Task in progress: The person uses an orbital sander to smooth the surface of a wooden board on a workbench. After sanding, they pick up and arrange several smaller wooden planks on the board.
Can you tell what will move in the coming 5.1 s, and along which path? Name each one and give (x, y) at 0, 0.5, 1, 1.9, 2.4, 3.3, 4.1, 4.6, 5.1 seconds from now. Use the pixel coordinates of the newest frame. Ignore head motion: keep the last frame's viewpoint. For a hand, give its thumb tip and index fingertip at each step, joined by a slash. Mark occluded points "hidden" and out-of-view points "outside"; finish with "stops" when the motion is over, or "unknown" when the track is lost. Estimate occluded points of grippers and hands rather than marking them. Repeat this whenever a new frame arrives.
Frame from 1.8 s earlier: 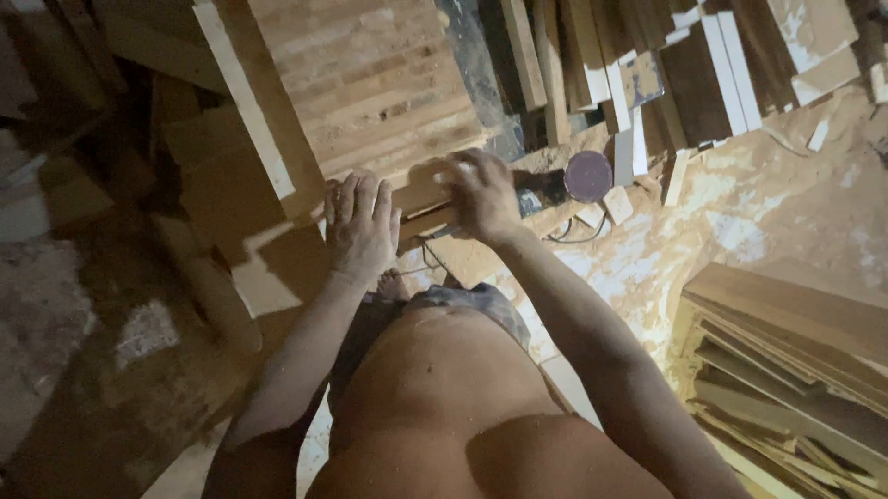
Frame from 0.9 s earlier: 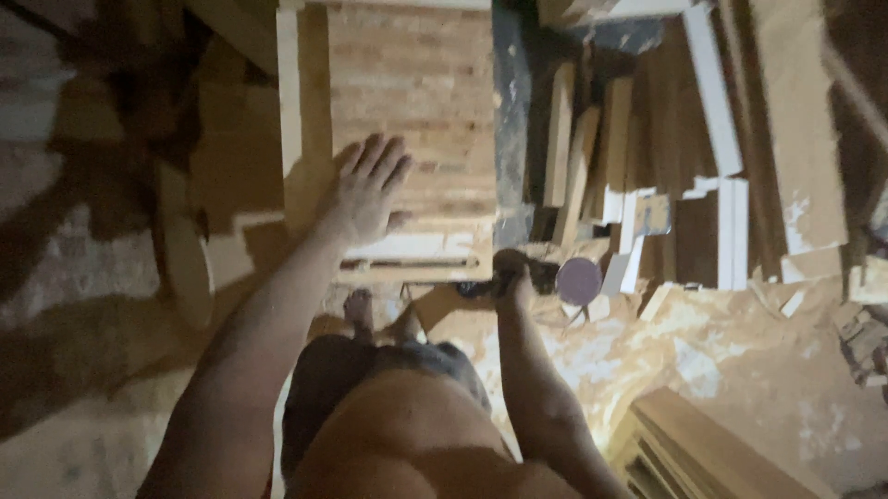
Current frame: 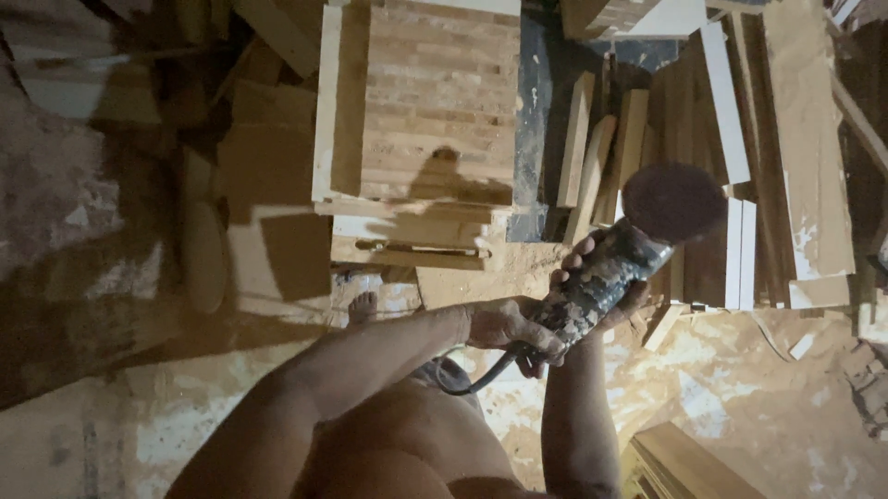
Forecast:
teal corded sander with red disc: (617, 263) (604, 258) (573, 258) (559, 200) (558, 139) (563, 81) (567, 100) (574, 122) (569, 51)
left hand: (559, 348)/(560, 342) (543, 349)/(560, 319) (430, 222)/(416, 131) (428, 219)/(408, 131) (429, 218)/(411, 127) (425, 220)/(414, 128) (431, 219)/(412, 129) (426, 218)/(411, 127) (432, 219)/(409, 121)
right hand: (645, 288)/(602, 231) (612, 265)/(586, 236) (549, 276)/(579, 254) (548, 217)/(573, 193) (537, 155)/(565, 138) (545, 84)/(576, 78) (550, 109)/(576, 104) (559, 134)/(584, 125) (550, 55)/(580, 55)

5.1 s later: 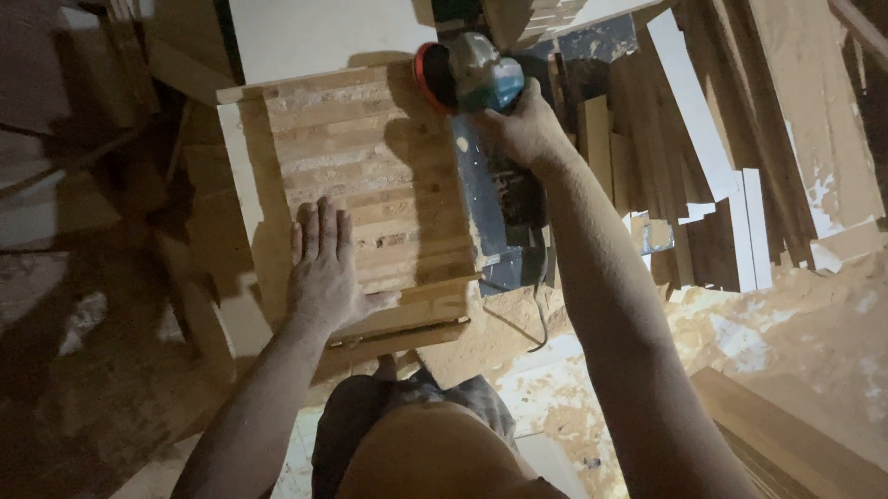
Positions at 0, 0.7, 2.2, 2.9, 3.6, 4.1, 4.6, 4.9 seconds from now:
teal corded sander with red disc: (491, 103) (524, 235) (522, 243) (541, 302) (539, 311) (500, 287) (484, 215) (473, 162)
left hand: (396, 300)/(341, 210) (387, 295)/(345, 213) (386, 297)/(344, 212) (378, 292)/(341, 207) (388, 294)/(340, 206) (345, 249)/(344, 204) (376, 293)/(345, 206) (360, 274)/(350, 207)
right hand: (471, 111)/(510, 88) (508, 249)/(537, 220) (503, 261)/(541, 227) (530, 323)/(556, 287) (525, 333)/(554, 292) (497, 319)/(524, 268) (486, 249)/(512, 201) (474, 192)/(505, 143)

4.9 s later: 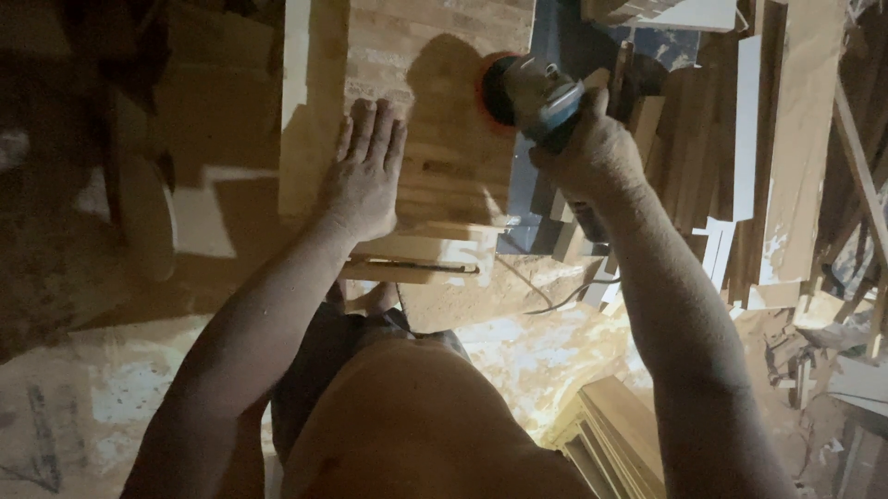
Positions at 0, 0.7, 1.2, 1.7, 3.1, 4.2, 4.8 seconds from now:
teal corded sander with red disc: (548, 116) (549, 23) outside outside (552, 43) (474, 64) (477, 91)
left hand: (386, 196)/(404, 122) (427, 224)/(400, 122) (390, 190)/(401, 126) (394, 196)/(405, 126) (423, 224)/(402, 124) (395, 206)/(398, 157) (413, 227)/(410, 153)
right hand: (539, 146)/(584, 108) (533, 59)/(586, 10) (433, 27)/outside (453, 42)/outside (535, 78)/(589, 44) (468, 106)/(516, 56) (457, 127)/(512, 89)

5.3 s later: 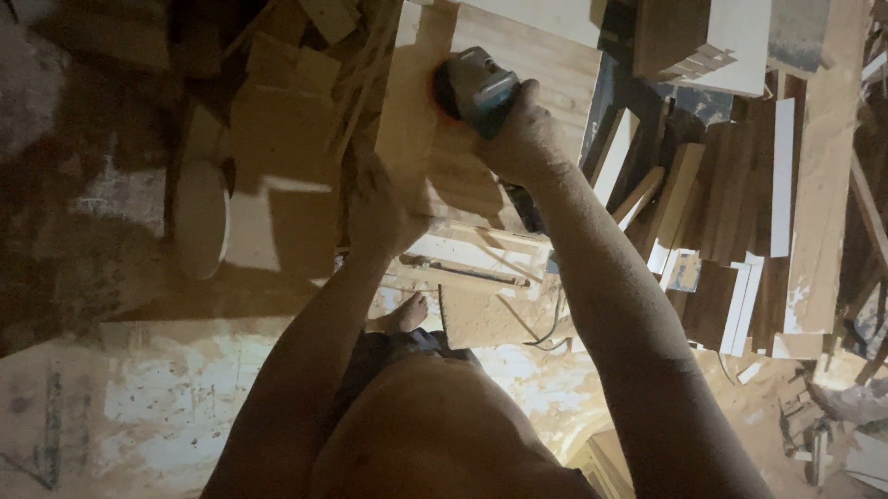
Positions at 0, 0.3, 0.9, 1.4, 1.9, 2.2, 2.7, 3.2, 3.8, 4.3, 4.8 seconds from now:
teal corded sander with red disc: (487, 103) (531, 121) (565, 152) (471, 132) (603, 179) (526, 163) (518, 157) (587, 204) (471, 174) (596, 215) (499, 186)
left hand: (435, 222)/(372, 156) (445, 226)/(366, 153) (398, 197)/(369, 165) (410, 210)/(373, 153) (409, 209)/(366, 132) (447, 212)/(376, 152) (453, 216)/(365, 143) (414, 215)/(366, 151) (451, 211)/(388, 154) (443, 216)/(369, 148) (450, 226)/(377, 154)
right hand: (480, 139)/(515, 103) (515, 154)/(561, 117) (533, 182)/(590, 162) (461, 167)/(502, 125) (582, 198)/(639, 179) (514, 188)/(557, 172) (515, 175)/(551, 156) (560, 229)/(617, 208) (450, 200)/(499, 177) (573, 238)/(624, 221) (483, 216)/(531, 191)

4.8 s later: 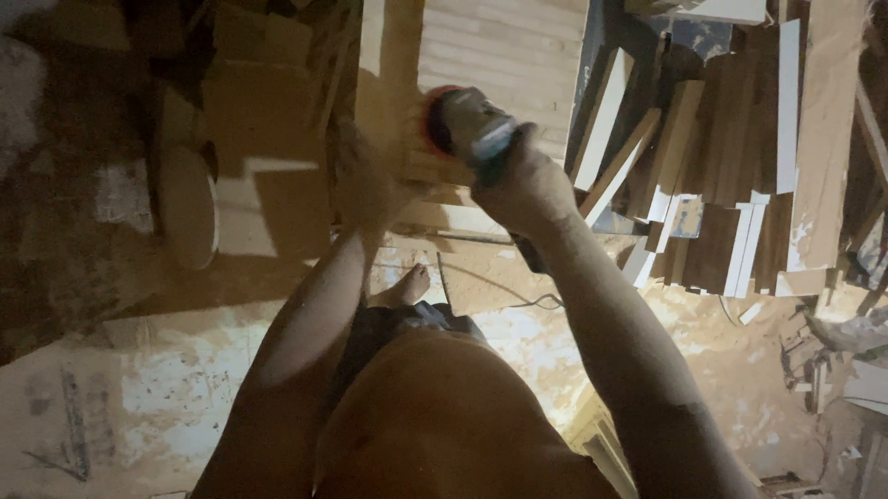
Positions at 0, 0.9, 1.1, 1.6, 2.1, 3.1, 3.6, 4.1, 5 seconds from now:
teal corded sander with red disc: (486, 144) (553, 174) (509, 165) (461, 175) (455, 189) (559, 202) (566, 194) (556, 145) (505, 88)
left hand: (439, 192)/(354, 120) (360, 136)/(331, 108) (359, 136)/(340, 108) (402, 202)/(365, 144) (412, 192)/(364, 146) (405, 187)/(346, 127) (406, 180)/(351, 128) (382, 157)/(338, 130) (416, 183)/(359, 111)
right hand: (471, 178)/(519, 147) (537, 206)/(585, 179) (495, 203)/(538, 166) (455, 215)/(495, 175) (454, 232)/(487, 191) (542, 230)/(592, 204) (550, 225)/(599, 202) (531, 176)/(584, 148) (496, 131)/(536, 96)

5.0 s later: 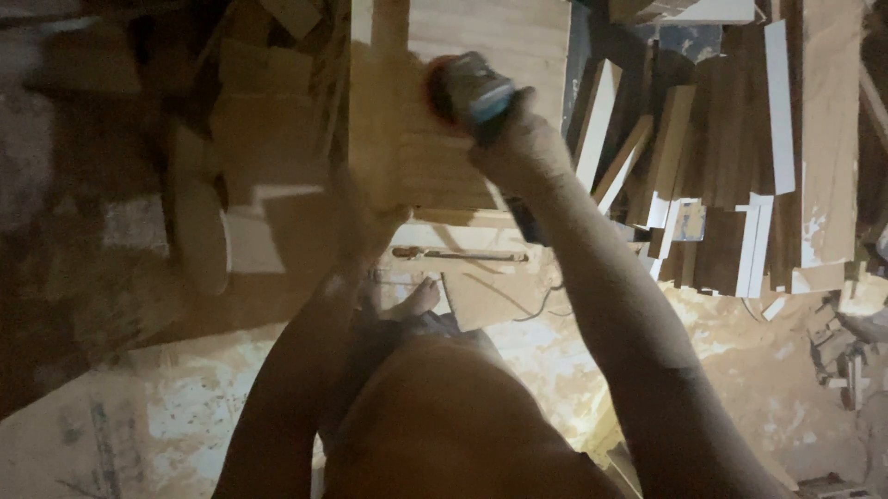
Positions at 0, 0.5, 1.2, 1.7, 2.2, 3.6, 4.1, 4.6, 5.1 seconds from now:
teal corded sander with red disc: (486, 108) (544, 80) (548, 24) outside (585, 51) (630, 330) (627, 384) (620, 356) (596, 341)
left hand: (407, 206)/(346, 141) (411, 206)/(359, 165) (415, 205)/(354, 148) (392, 215)/(366, 176) (401, 211)/(347, 172) (523, 368)/(547, 349) (546, 427)/(580, 426) (529, 394)/(559, 389) (561, 383)/(552, 319)
right hand: (481, 150)/(518, 113) (529, 123)/(575, 82) (526, 64)/(579, 24) (449, 46)/(486, 2) (566, 83)/(613, 59) (613, 332)/(632, 317) (642, 407)/(623, 372) (637, 381)/(622, 342) (604, 356)/(586, 325)

